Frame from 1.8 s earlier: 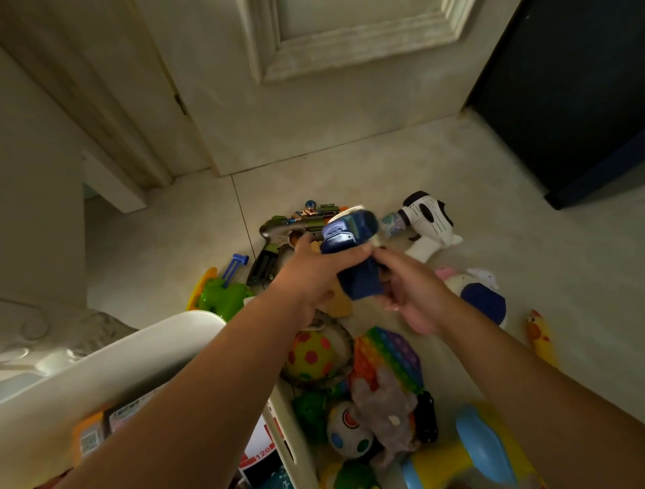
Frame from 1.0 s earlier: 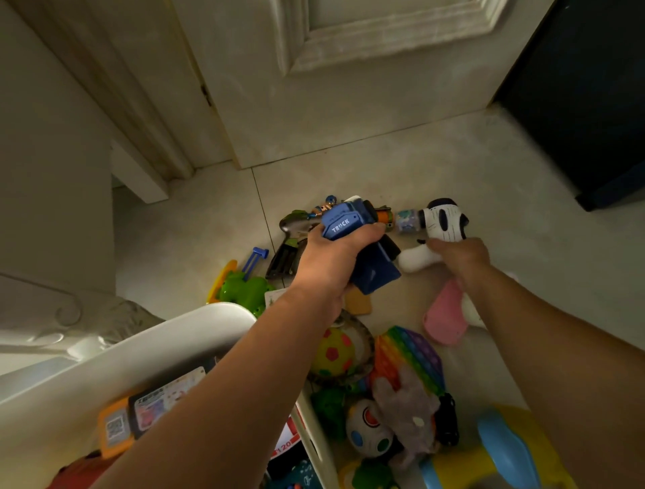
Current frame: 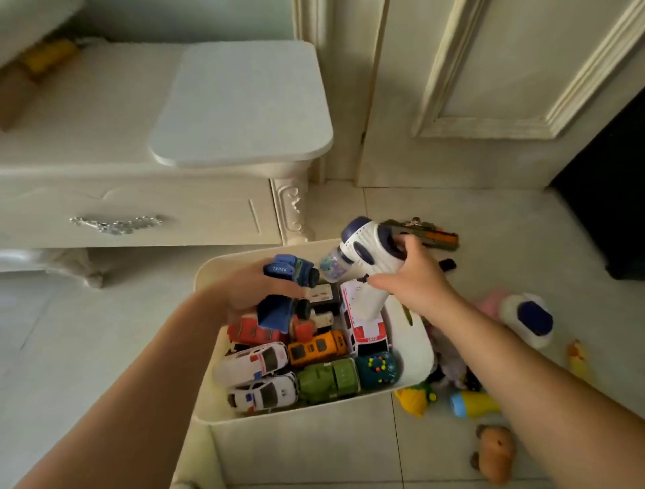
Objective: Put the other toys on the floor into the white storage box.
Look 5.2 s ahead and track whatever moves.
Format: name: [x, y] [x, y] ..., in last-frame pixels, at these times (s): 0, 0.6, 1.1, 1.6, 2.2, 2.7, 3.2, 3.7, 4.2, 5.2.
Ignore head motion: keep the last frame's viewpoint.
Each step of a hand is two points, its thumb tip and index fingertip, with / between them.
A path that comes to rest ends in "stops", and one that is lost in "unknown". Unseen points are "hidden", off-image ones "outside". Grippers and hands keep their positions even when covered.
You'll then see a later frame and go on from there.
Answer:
blue toy truck: [285, 289] [298, 308] [258, 307] [242, 295] [243, 311] stops
white and navy bubble gun: [367, 257] [346, 278] [330, 291] [340, 298] [351, 305] [357, 306] [365, 297] stops
cream and blue pop-it game console: [527, 320] [527, 320] [527, 320] [527, 320] [527, 320] [527, 320] [527, 320] [518, 311] [517, 311] [454, 295]
yellow and blue duck toy with handle: [474, 404] [474, 404] [474, 404] [474, 404] [474, 404] [474, 404] [474, 404] [474, 404] [474, 404] [505, 392]
left hand: [303, 295]/[304, 274] [309, 299]/[278, 282] [258, 311]/[247, 291] [276, 315]/[268, 291] [319, 338]/[314, 303] [336, 328]/[347, 312] [483, 289]/[505, 282] [494, 317]/[505, 308] [509, 319]/[482, 293] [476, 319]/[467, 284]
right hand: [368, 279]/[386, 241] [347, 294]/[372, 266] [333, 311]/[351, 277] [336, 315]/[368, 285] [348, 324]/[382, 281] [365, 327]/[385, 286] [543, 313]/[547, 293] [514, 332]/[521, 293] [506, 314]/[528, 298] [499, 374]/[547, 378]

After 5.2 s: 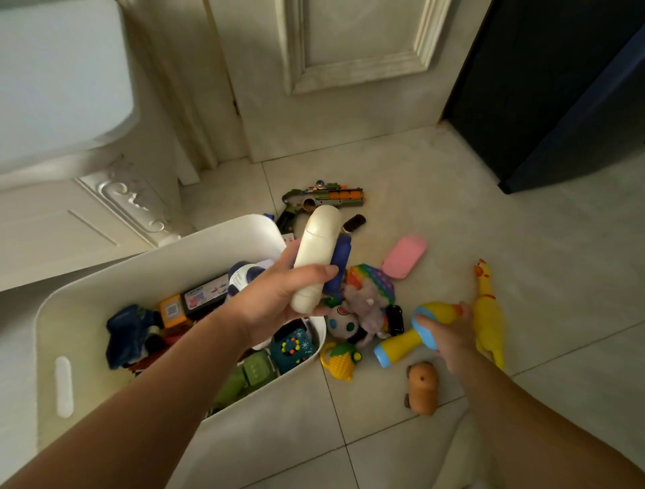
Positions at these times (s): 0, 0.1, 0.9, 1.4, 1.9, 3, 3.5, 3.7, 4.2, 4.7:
cream and blue pop-it game console: [321, 257] [304, 258] [72, 293] [154, 308] [210, 340] stops
yellow and blue duck toy with handle: [423, 328] [422, 322] [174, 329] [167, 286] [201, 289] [155, 299] [161, 302] [178, 295] stops
left hand: [332, 279]/[332, 242] [312, 279]/[312, 245] [79, 311]/[88, 273] [166, 336]/[138, 290] [198, 349]/[215, 304] [181, 358]/[174, 326] [175, 346]/[183, 328] [184, 299]/[201, 285] [370, 266]/[381, 238] [361, 259]/[360, 237]
right hand: [413, 314]/[457, 303] [417, 303]/[461, 287] [168, 328]/[202, 259] [168, 282]/[182, 214] [208, 288]/[204, 223] [187, 302]/[139, 281] [178, 314]/[162, 271] [195, 274]/[181, 242] [421, 255]/[420, 244] [390, 264]/[406, 273]

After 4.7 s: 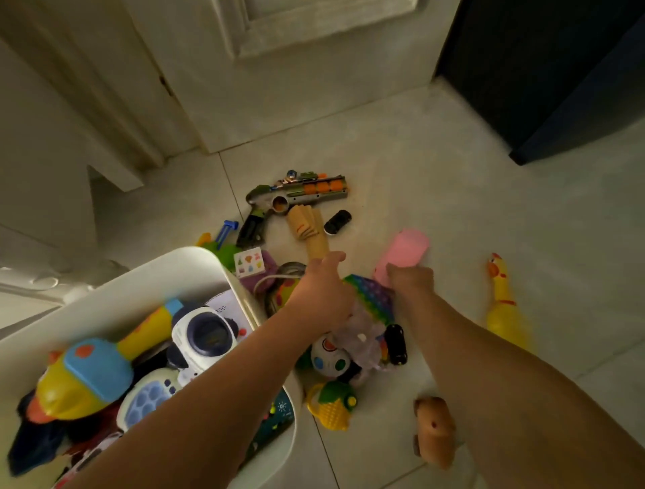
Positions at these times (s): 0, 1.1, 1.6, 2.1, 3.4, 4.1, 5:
pink oblong case: [402, 255] [290, 423] outside outside [197, 356] [245, 350] [244, 356]
brown capybara toy: [434, 431] [420, 413] [340, 364] [266, 403] [300, 384] stops
white storage box: [141, 383] [141, 383] [141, 383] [141, 383] [141, 383] [155, 458] [150, 466]
left hand: [346, 283]/[343, 250] [307, 395]/[293, 365] outside/[7, 443] outside/[11, 450] outside/[192, 451] outside [237, 441]/[253, 425]
right hand: [385, 269]/[406, 276] [409, 440]/[424, 401] [292, 371]/[285, 343] [226, 406]/[262, 362] [239, 388]/[228, 356] [281, 379]/[282, 359] [280, 385]/[275, 356]

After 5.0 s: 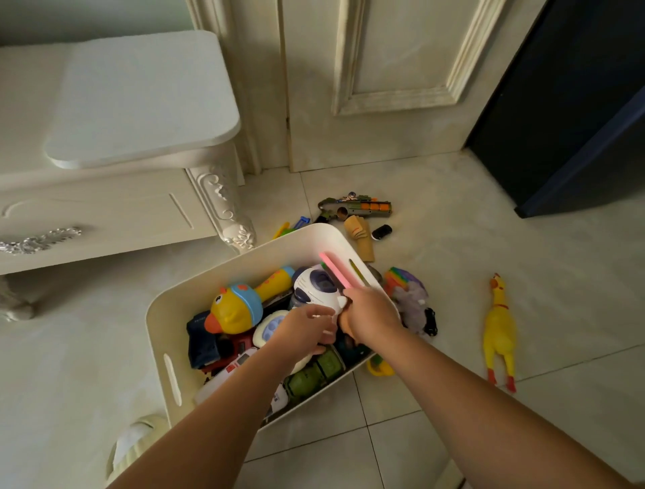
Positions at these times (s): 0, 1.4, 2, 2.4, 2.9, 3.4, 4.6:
pink oblong case: [338, 272] [349, 282] stops
yellow rubber chicken: [499, 332] [407, 237] [335, 255] [331, 268] [266, 294] [243, 323] [270, 342]
pale purple plush toy: [412, 305] [412, 305] [424, 324] [419, 338] [440, 274] [373, 332] [329, 344]
flat rainbow pop-it: [401, 279] [401, 279] [401, 279] [405, 280] [411, 220] [325, 268] [310, 263]
left hand: [330, 315]/[337, 312] [435, 245]/[411, 247] [355, 260]/[345, 262] [349, 273]/[342, 275] [289, 299]/[277, 300] [266, 330]/[241, 316] [284, 347]/[279, 328]
right hand: [353, 296]/[347, 285] [430, 256]/[420, 252] [415, 280]/[421, 288] [390, 292]/[398, 293] [426, 233]/[419, 230] [346, 273]/[342, 270] [323, 321]/[340, 322]

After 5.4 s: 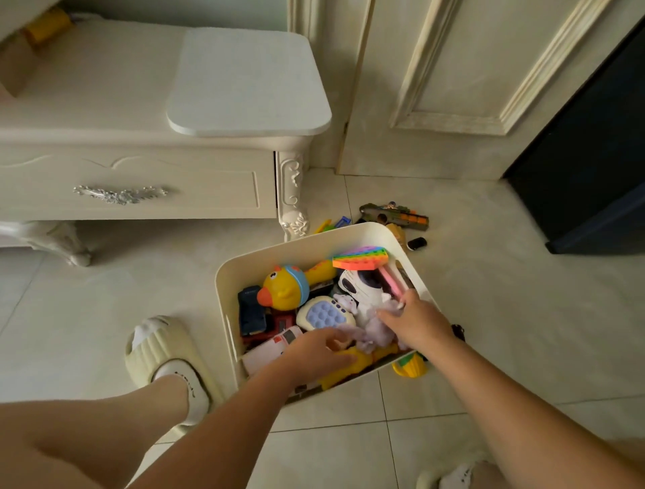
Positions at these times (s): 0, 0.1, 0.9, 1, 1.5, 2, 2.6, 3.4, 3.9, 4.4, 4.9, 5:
yellow rubber chicken: [353, 363] [337, 366] stops
rainbow fidget slug: [452, 316] [452, 316] [452, 316] [452, 316] [421, 305] [486, 258] [383, 248] [340, 296] [288, 316] [302, 347] [299, 353] [297, 354]
white puzzle ball with colored dots: [432, 326] [432, 326] [432, 326] [432, 326] [432, 326] [432, 326] [422, 329] [425, 398] [453, 378] [430, 295] [363, 307] [354, 309]
yellow and green corn toy: [409, 365] [409, 365] [409, 365] [409, 365] [409, 365] [409, 365] [409, 365] [404, 363] [440, 338] [413, 241] [263, 323] [253, 326]
left hand: [353, 358]/[357, 342] [344, 358]/[345, 346] [399, 291]/[404, 291] [415, 286]/[423, 286] [439, 259]/[452, 259] [471, 282]/[473, 233] [389, 255]/[364, 248] [340, 297]/[324, 292] [292, 293]/[272, 302] [299, 356]/[283, 331] [283, 361]/[280, 346] [280, 364]/[279, 346]
right hand: [381, 307]/[401, 301] [377, 307]/[396, 301] [461, 247]/[450, 244] [465, 275]/[459, 268] [423, 312]/[439, 306] [469, 240]/[457, 245] [402, 341]/[408, 322] [400, 379]/[411, 342] [430, 349]/[445, 329] [394, 264]/[403, 226] [268, 334]/[249, 297] [266, 336]/[250, 302]

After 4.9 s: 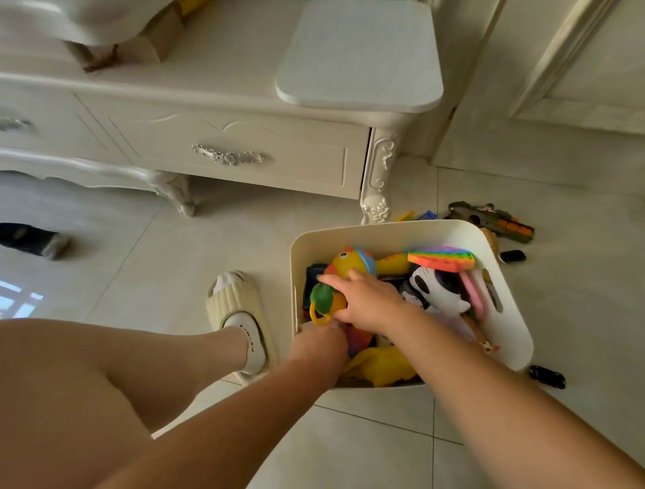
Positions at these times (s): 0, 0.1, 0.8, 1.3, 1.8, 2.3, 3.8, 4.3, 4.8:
white puzzle ball with colored dots: [436, 311] [426, 310] [353, 305] stops
yellow and green corn toy: [326, 300] [317, 301] [317, 286] [327, 290] stops
small black toy car: [547, 376] [547, 376] [547, 376] [547, 376] [541, 372] hidden [407, 311] [384, 324] [397, 325]
small green plastic toy: [515, 325] [515, 325] [515, 325] [515, 325] [515, 325] [515, 325] [394, 270] [397, 278] [397, 278]
left hand: [338, 342]/[338, 327] [335, 344]/[337, 327] [334, 316]/[337, 299] [476, 299]/[495, 292] [552, 312]/[570, 316] [538, 286]/[570, 290] [341, 272]/[351, 263] [336, 273]/[346, 263] [334, 253]/[321, 212]
right hand: [330, 312]/[318, 272] [327, 313]/[318, 277] [363, 320]/[368, 298] [553, 268]/[548, 257] [530, 367]/[534, 363] [496, 367]/[517, 372] [383, 291]/[401, 253] [386, 310]/[378, 301] [483, 284]/[505, 269]

